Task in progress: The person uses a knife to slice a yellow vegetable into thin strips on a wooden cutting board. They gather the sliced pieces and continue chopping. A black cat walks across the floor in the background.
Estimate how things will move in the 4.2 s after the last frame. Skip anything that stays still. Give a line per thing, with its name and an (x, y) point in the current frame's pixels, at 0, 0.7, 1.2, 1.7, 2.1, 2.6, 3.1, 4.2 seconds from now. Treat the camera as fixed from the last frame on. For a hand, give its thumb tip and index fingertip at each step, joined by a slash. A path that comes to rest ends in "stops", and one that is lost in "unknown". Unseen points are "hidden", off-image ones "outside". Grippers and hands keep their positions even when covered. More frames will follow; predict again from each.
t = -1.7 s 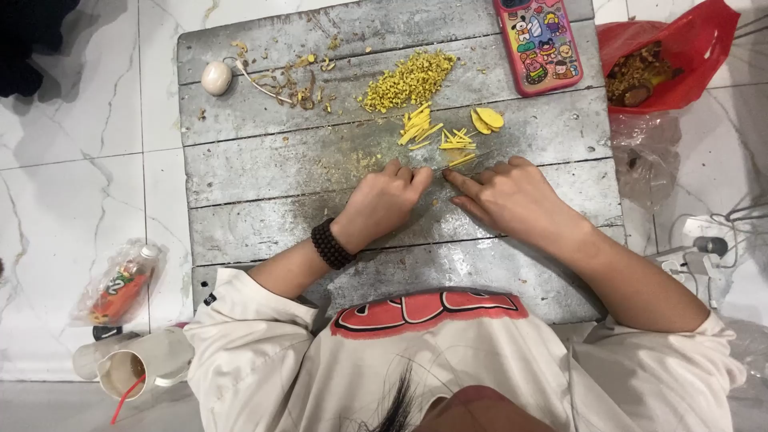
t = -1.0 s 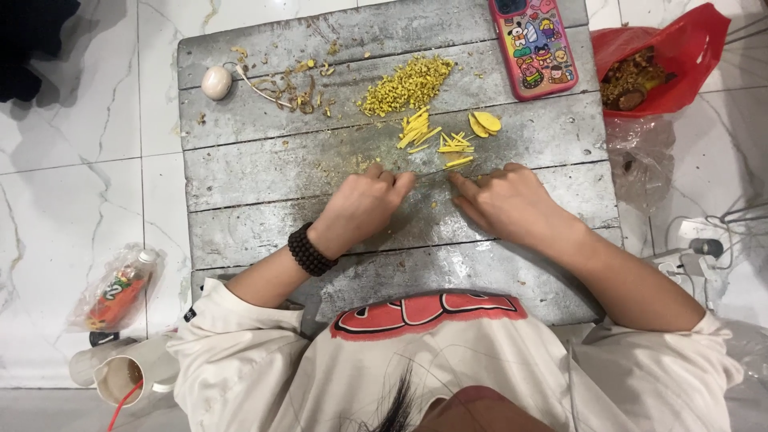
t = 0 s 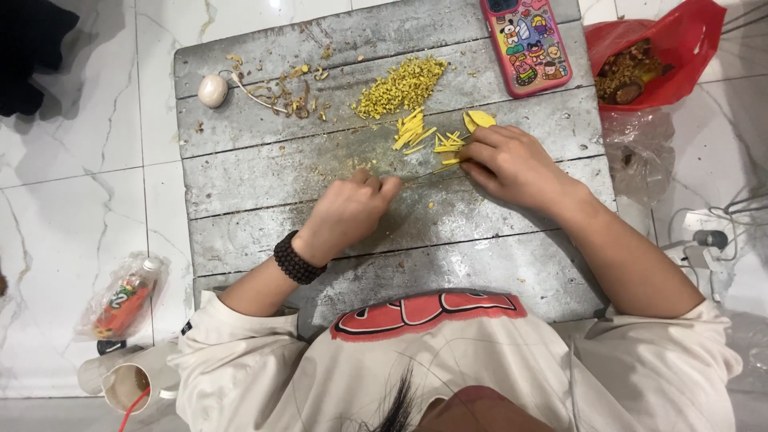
small knife with yellow handle: (412, 180) (404, 183) (407, 181) (413, 179) (424, 172) (430, 171) (435, 169) (423, 177)
left hand: (375, 192)/(381, 187) (366, 198)/(371, 194) (369, 197)/(374, 194) (373, 195)/(380, 189) (375, 194)/(417, 170) (372, 189)/(424, 167) (381, 186)/(436, 163) (366, 201)/(414, 175)

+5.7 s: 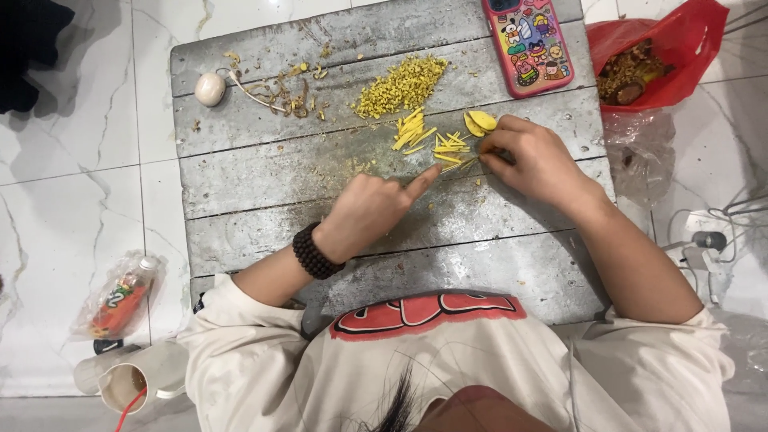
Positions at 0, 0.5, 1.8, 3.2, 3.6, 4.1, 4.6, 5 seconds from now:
small knife with yellow handle: (440, 173) (427, 181) (426, 118) (425, 115) (420, 120) (413, 114) (409, 113) (447, 119)
left hand: (389, 190)/(437, 166) (376, 203)/(419, 179) (410, 161)/(405, 154) (404, 156)/(398, 150) (399, 162)/(393, 157) (395, 156)/(389, 149) (393, 157)/(385, 152) (432, 165)/(423, 155)
right hand: (487, 161)/(486, 152) (473, 169)/(468, 162) (450, 166)/(448, 160) (467, 151)/(467, 147) (466, 155)/(466, 150) (462, 161)/(461, 156) (463, 161)/(461, 157) (475, 155)/(487, 158)

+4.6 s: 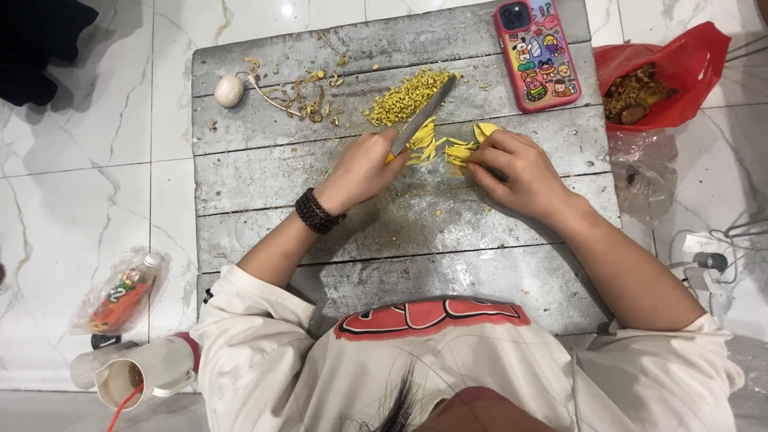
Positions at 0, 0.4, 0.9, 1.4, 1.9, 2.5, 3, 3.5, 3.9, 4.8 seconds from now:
small knife with yellow handle: (421, 118) (458, 125) (436, 185) (436, 187) (436, 185) (435, 187) (444, 181) (450, 173) (452, 174) (434, 183)
left hand: (404, 159)/(396, 154) (442, 168)/(434, 159) (399, 222)/(436, 178) (398, 218)/(437, 179) (398, 214)/(438, 177) (397, 215)/(440, 181) (402, 204)/(448, 176) (405, 191)/(453, 168) (403, 192)/(451, 171) (384, 209)/(428, 183)
right hand: (472, 166)/(470, 162) (483, 160)/(495, 164) (481, 163)/(475, 156) (474, 170)/(471, 165) (474, 170)/(471, 168) (478, 167)/(475, 159) (481, 166)/(473, 158) (480, 184)/(476, 178) (485, 190)/(478, 180) (484, 191)/(476, 181)

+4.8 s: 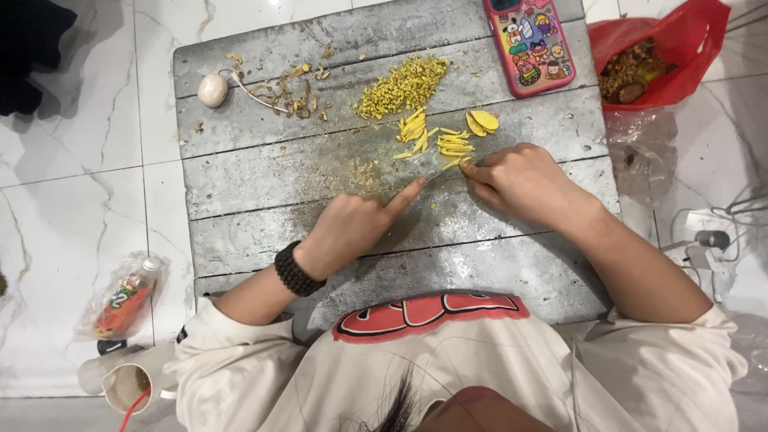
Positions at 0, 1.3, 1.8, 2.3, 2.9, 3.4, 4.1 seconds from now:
small knife with yellow handle: (427, 179) (429, 169) (394, 155) (389, 159) (405, 177) (385, 159) (394, 171)
left hand: (376, 208)/(421, 179) (379, 192)/(423, 168) (358, 184)/(388, 160) (352, 184)/(378, 161) (361, 196)/(393, 173) (344, 182)/(370, 159) (348, 188)/(375, 170)
right hand: (479, 185)/(471, 175) (474, 177)/(467, 165) (475, 166)/(463, 159) (463, 172)/(454, 167) (452, 179)/(442, 170) (449, 169)/(447, 160) (435, 189)/(428, 168)

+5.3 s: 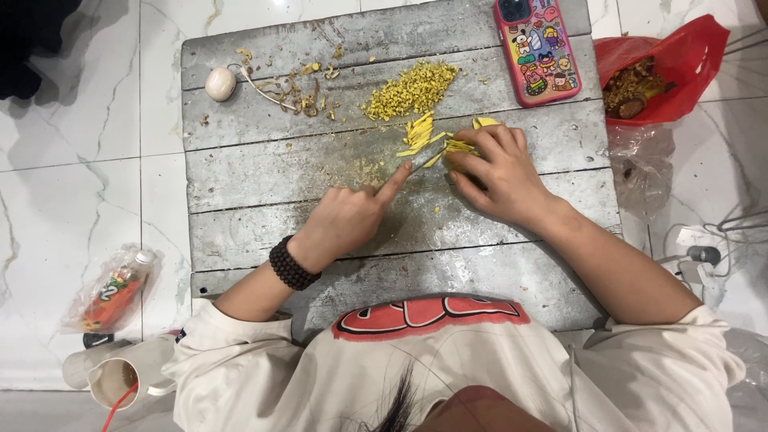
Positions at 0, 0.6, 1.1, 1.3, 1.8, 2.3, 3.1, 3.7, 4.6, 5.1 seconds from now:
small knife with yellow handle: (413, 168) (412, 171) (413, 167) (415, 167) (418, 167) (419, 171) (417, 176) (409, 175) (415, 166) (387, 166)
left hand: (370, 195)/(409, 163) (366, 197)/(403, 170) (368, 193)/(406, 165) (368, 192)/(405, 166) (371, 197)/(409, 168) (375, 206)/(417, 175) (369, 203)/(410, 175) (361, 204)/(398, 172) (375, 213)/(405, 167) (336, 203)/(372, 161)

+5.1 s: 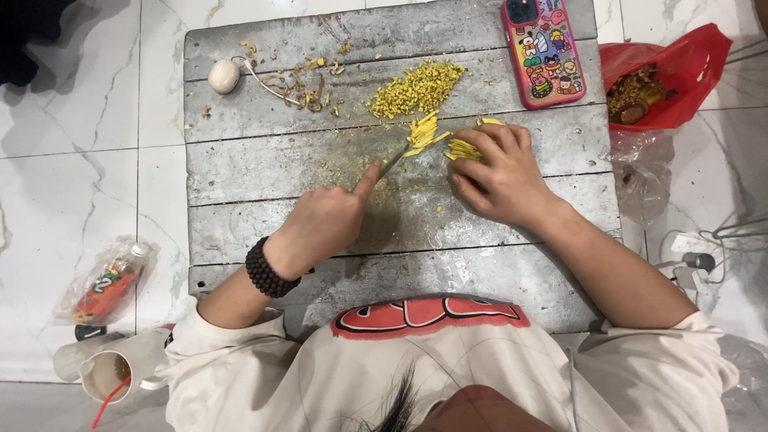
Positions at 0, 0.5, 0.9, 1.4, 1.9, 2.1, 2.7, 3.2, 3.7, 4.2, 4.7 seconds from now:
small knife with yellow handle: (390, 164) (400, 171) (400, 171) (389, 163) (400, 183) (387, 174) (395, 189) (396, 189) (367, 178) (388, 180) (384, 175)
left hand: (338, 200)/(375, 159) (345, 209)/(384, 167) (347, 210)/(383, 167) (344, 207)/(373, 163) (365, 208)/(380, 187) (353, 210)/(372, 186) (350, 221)/(370, 196) (356, 217)/(374, 204) (343, 212)/(354, 191) (351, 216)/(359, 198) (362, 204)/(373, 182)
right hand: (451, 174)/(456, 166) (439, 188)/(432, 167) (434, 195)/(427, 170) (437, 188)/(432, 163) (441, 187)/(445, 183) (444, 182)/(448, 178) (439, 180)/(436, 158) (445, 168)/(440, 161) (441, 165)/(443, 162) (447, 168)/(451, 164) (435, 187)/(428, 166)

